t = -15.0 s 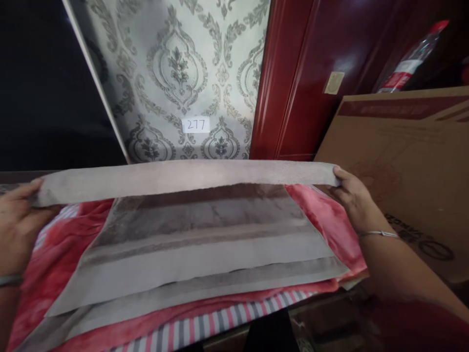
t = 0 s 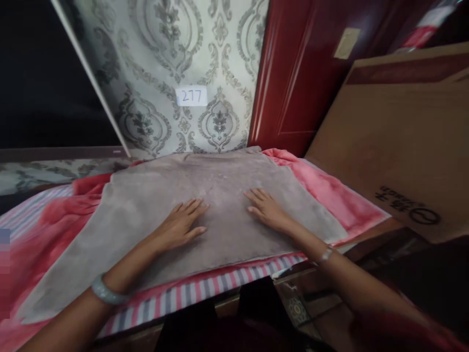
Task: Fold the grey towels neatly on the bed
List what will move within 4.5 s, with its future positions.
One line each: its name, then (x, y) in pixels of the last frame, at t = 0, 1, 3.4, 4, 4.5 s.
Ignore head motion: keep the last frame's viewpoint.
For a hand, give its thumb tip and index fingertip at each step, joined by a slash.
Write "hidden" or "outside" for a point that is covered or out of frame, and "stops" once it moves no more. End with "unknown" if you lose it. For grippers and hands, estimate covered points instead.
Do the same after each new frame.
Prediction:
left hand: (204, 230)/(208, 208) (216, 228)/(225, 209) (131, 217)/(127, 213) (215, 194)/(213, 183) (215, 194)/(213, 182)
right hand: (248, 210)/(245, 197) (275, 181)/(277, 172) unknown

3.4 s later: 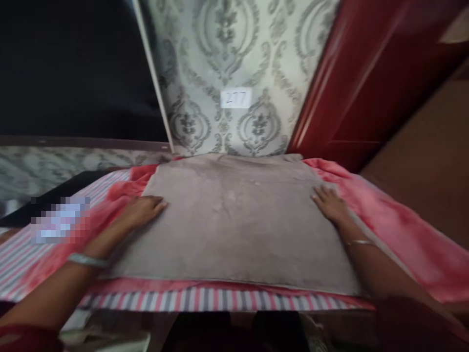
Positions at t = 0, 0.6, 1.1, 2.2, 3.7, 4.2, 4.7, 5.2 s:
grey towel: (234, 215) (234, 215) (234, 215) (244, 203) (237, 209) (233, 214) stops
left hand: (168, 205)/(165, 200) (245, 197)/(244, 185) (244, 197)/(244, 184) (245, 195)/(244, 184) (244, 200)/(243, 187) (230, 186)/(227, 176) (225, 189)/(217, 179) (225, 188)/(218, 179)

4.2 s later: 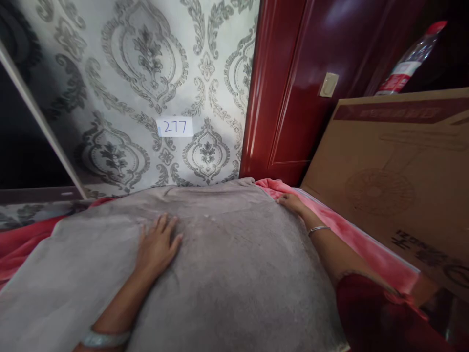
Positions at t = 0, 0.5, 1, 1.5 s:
left hand: (180, 235)/(176, 220) (174, 238)/(165, 224) (174, 238)/(165, 224) (176, 237)/(171, 223)

